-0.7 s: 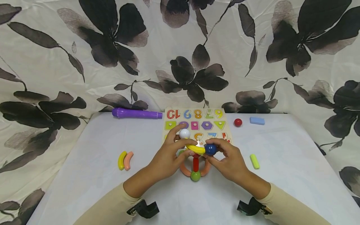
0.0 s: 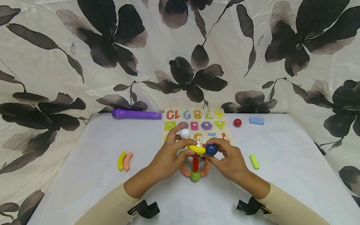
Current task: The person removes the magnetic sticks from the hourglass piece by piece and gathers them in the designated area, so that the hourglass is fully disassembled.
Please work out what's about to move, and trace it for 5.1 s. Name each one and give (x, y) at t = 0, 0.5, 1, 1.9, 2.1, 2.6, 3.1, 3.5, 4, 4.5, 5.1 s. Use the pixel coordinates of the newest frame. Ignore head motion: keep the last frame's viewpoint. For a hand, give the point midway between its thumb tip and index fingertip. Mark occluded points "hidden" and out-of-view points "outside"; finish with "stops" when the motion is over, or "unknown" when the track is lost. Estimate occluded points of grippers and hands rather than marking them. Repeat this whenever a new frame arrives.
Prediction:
dark blue magnetic ball: (212, 149) (211, 149) (211, 149) (212, 148) (212, 147) (213, 146) (224, 140) (238, 129) (248, 119) (251, 119) (247, 124)
right hand: (200, 150) (200, 150) (200, 150) (201, 149) (201, 148) (201, 147) (210, 138) (227, 126) (240, 118) (244, 118) (241, 124)

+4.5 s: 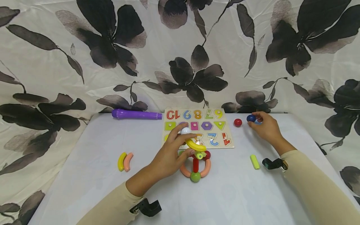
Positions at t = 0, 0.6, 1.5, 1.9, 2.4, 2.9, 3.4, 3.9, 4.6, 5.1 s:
yellow curved magnetic stick: (196, 146) (195, 146) (196, 146) (195, 146) (196, 147) (196, 147) (196, 147) (193, 145) (192, 146) (186, 147)
left hand: (190, 144) (189, 143) (189, 144) (189, 144) (189, 144) (190, 146) (189, 146) (184, 138) (183, 138) (187, 146)
right hand: (244, 118) (242, 124) (213, 136) (196, 151) (191, 154) (192, 154) (190, 133) (183, 133) stops

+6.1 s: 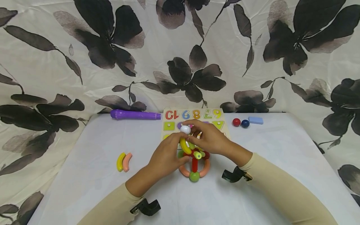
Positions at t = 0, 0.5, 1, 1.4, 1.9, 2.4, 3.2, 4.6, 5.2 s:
yellow curved magnetic stick: (185, 147) (185, 146) (185, 146) (184, 146) (183, 149) (179, 151) (166, 172) (143, 162) (130, 162)
left hand: (183, 147) (183, 149) (183, 148) (180, 145) (178, 150) (174, 154) (163, 171) (142, 162) (131, 162)

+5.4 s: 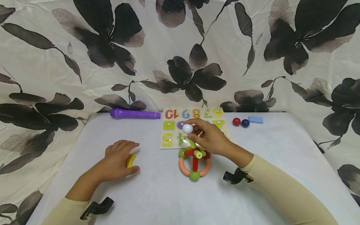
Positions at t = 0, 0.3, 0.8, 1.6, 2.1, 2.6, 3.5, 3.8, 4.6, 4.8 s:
white magnetic ball: (187, 129) (188, 129) (188, 130) (192, 129) (209, 122) (242, 115) (254, 124) stops
left hand: (136, 156) (159, 150) (187, 143) (189, 146) stops
right hand: (182, 130) (182, 131) (183, 131) (187, 130) (203, 122) (236, 115) (248, 123) (247, 124) (242, 119) (227, 124)

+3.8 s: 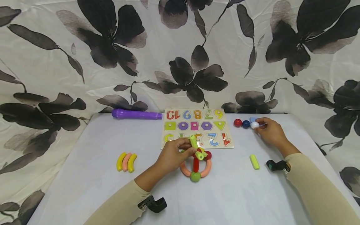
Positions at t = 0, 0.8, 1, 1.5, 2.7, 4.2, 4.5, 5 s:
lime green magnetic stick: (199, 156) (199, 156) (199, 156) (199, 156) (208, 148) (261, 157) (260, 161) (259, 161)
right hand: (249, 125) (243, 120) (228, 125) (202, 150) (202, 148) (253, 157) (252, 161) (249, 158)

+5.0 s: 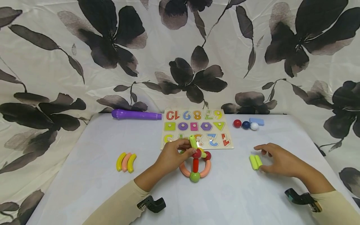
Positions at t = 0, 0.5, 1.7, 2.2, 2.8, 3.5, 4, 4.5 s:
lime green magnetic stick: (193, 142) (193, 143) (194, 143) (210, 133) (244, 138) (268, 155) (263, 162) (263, 162)
right hand: (248, 158) (214, 142) (188, 143) (202, 133) (236, 138) (258, 156) (254, 163) (249, 154)

